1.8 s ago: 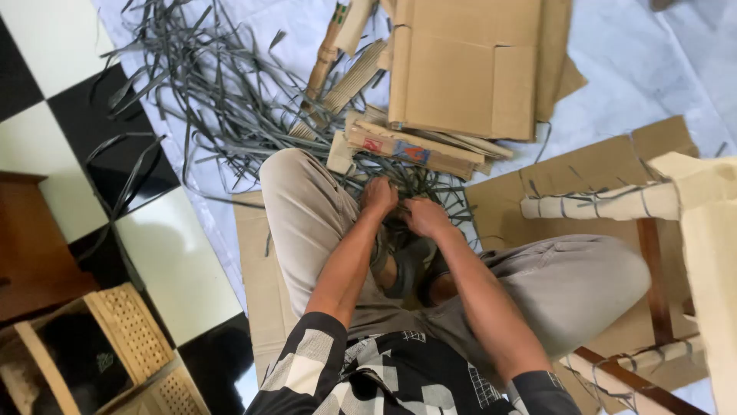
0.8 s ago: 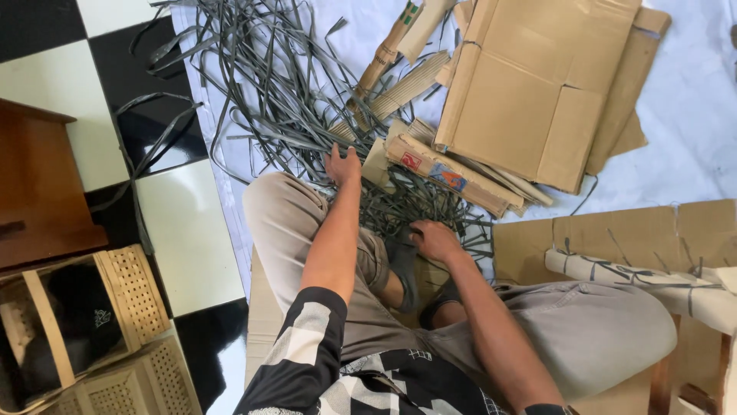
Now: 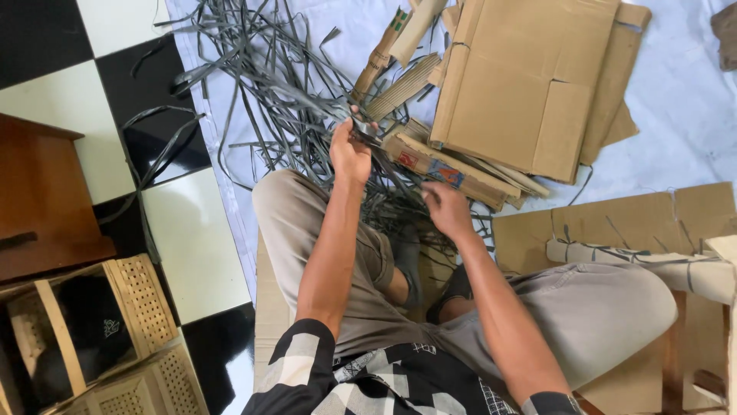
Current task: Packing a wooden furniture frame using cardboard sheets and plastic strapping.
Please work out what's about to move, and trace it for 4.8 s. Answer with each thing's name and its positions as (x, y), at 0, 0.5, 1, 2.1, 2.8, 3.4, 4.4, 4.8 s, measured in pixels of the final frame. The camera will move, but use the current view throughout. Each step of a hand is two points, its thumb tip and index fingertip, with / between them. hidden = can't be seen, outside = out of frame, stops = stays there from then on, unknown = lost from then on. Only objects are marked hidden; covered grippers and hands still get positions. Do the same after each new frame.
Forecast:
grey plastic strap: (380, 153) (398, 142) (386, 161) (446, 160) (461, 149) (470, 168) (568, 183) (611, 204)
left hand: (347, 119)/(348, 125) (399, 136)/(412, 135) (314, 120)/(317, 115) (400, 143)/(385, 143) (436, 171)/(426, 161) (385, 123)/(395, 126) (553, 162)/(555, 177) (605, 217)/(586, 211)
right hand: (425, 194)/(421, 185) (406, 194)/(405, 198) (447, 198)/(461, 201) (511, 203)/(525, 188) (496, 181)/(490, 183) (572, 204)/(569, 203) (612, 254)/(610, 249) (655, 315)/(652, 313)

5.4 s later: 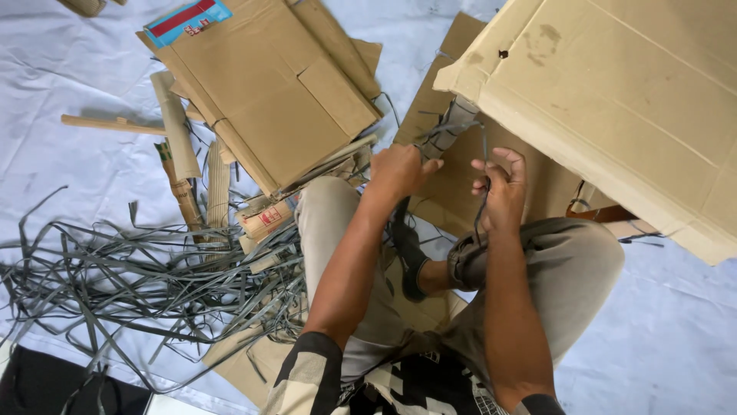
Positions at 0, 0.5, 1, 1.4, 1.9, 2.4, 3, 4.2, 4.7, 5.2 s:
grey plastic strap: (458, 127) (467, 185) (452, 155) (456, 156) (476, 224) (479, 221) (481, 222) (456, 182) (451, 176) (442, 191)
left hand: (438, 166)/(406, 172) (449, 160)/(427, 175) (456, 154)/(449, 171) (445, 129)/(446, 138) (447, 106)/(448, 106) (456, 96)/(460, 93) (427, 100)/(438, 107) (490, 224)/(488, 228) (486, 212)/(480, 206) (405, 160)/(411, 165)
right hand: (490, 165)/(497, 152) (486, 162)/(478, 157) (454, 176)/(452, 170) (471, 172)/(475, 178) (508, 162)/(508, 172) (494, 138)/(497, 146) (482, 168)/(479, 169) (501, 194)/(499, 198) (478, 220)/(478, 216) (489, 233)/(486, 229)

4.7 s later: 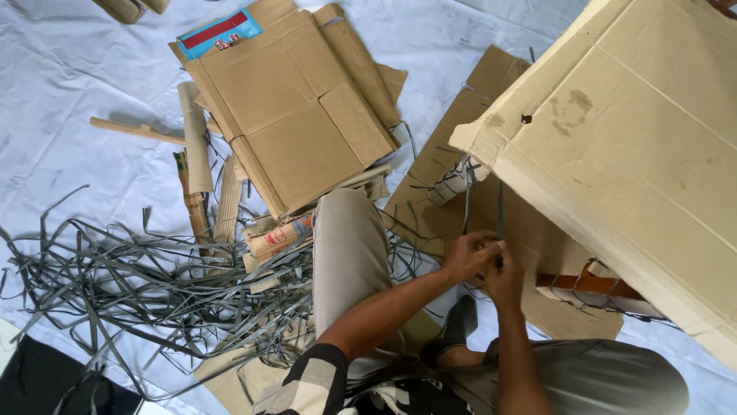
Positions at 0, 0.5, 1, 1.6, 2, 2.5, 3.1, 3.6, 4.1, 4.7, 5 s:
grey plastic strap: (468, 205) (457, 219) (468, 206) (471, 205) (501, 217) (520, 220) hidden hidden (476, 207) (536, 59) (577, 87)
left hand: (501, 246)/(496, 239) (422, 186)/(427, 191) (429, 185)/(420, 193) (490, 225)/(481, 225) (470, 191)/(469, 195) (565, 280)/(598, 275) (590, 234)/(583, 227) (590, 241)/(588, 235) (466, 190)/(466, 189) (535, 16)/(526, 32) outside
right hand: (492, 253)/(492, 248) (503, 267)/(499, 262) (511, 249)/(526, 248) (494, 254)/(495, 250) (562, 274)/(565, 274) (585, 284)/(588, 277) (684, 325)/(678, 339) outside outside outside outside

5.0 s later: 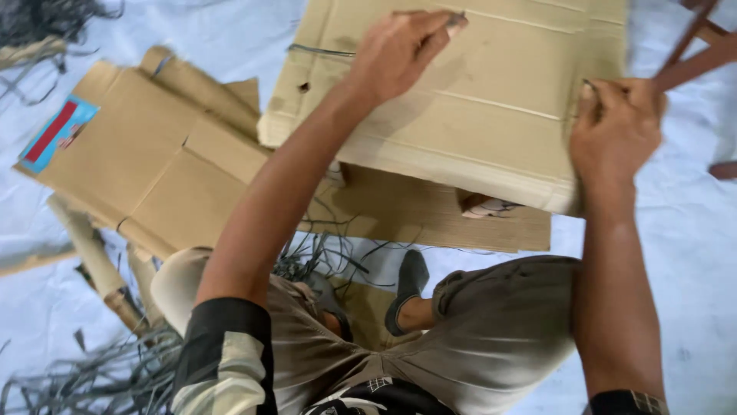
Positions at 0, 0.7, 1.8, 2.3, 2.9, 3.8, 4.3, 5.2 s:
grey plastic strap: (322, 51) (412, 73) (412, 70) (411, 76) (410, 78) (414, 79) stops
left hand: (451, 27)/(461, 23) (592, 78)/(610, 66) (589, 111)/(636, 49) (585, 121)/(632, 75) (597, 109)/(593, 110) (578, 122)/(617, 77) (593, 111)/(627, 69) (608, 110)/(600, 109)
right hand: (592, 91)/(593, 83) (609, 84)/(604, 88) (601, 131)/(607, 137) (628, 112)/(626, 121) (617, 134)/(616, 129) (613, 101)/(617, 97) (603, 110)/(595, 119) (614, 108)/(609, 115)

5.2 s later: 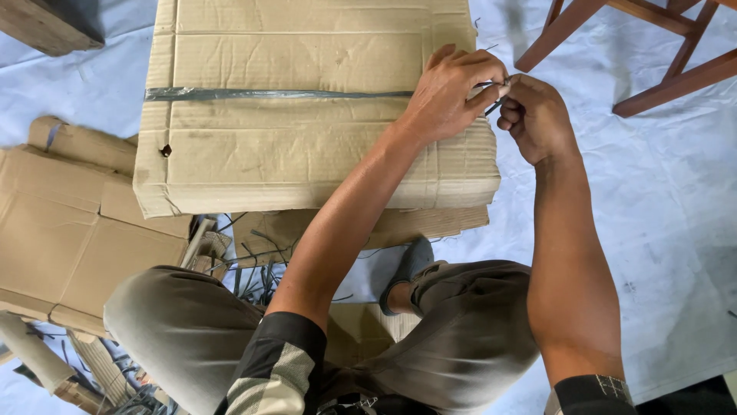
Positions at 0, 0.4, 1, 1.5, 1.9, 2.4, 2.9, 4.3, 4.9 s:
left hand: (501, 91)/(493, 92) (487, 86)/(482, 91) (482, 78)/(481, 86) (479, 113)/(481, 102) (485, 101)/(480, 97) (485, 98)/(478, 93) (483, 99)/(488, 74) (483, 97)/(483, 101) (492, 114)/(482, 107)
right hand: (509, 86)/(505, 94) (495, 85)/(501, 92) (488, 101)/(489, 98) (493, 105)/(491, 99) (503, 107)/(495, 100) (501, 107)/(495, 126) (506, 100)/(496, 104) (494, 108)/(500, 108) (501, 98)/(510, 98)

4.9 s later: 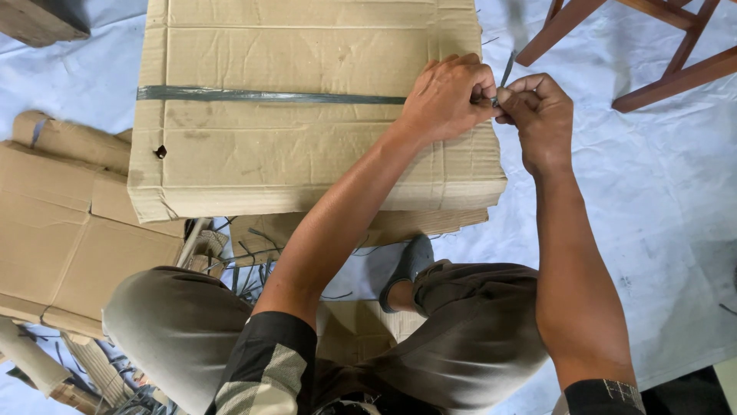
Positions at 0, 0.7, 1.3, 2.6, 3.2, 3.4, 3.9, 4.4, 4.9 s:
grey plastic strap: (311, 98) (311, 98) (313, 95) (323, 87) (304, 86) (309, 87) (321, 86) (315, 93) (317, 93)
left hand: (492, 110)/(483, 103) (481, 100)/(484, 99) (484, 99)/(482, 104) (458, 102)/(462, 67) (174, 111)/(138, 66) (178, 111)/(146, 80) (181, 105)/(152, 101) (187, 105)/(153, 115) (180, 116)/(167, 95)
right hand: (502, 94)/(511, 94) (497, 113)/(493, 116) (509, 100)/(502, 102) (494, 76)/(505, 59) (363, 114)/(375, 80) (327, 124)/(337, 86) (241, 110)/(245, 67) (218, 114)/(219, 91) (221, 109)/(215, 94)

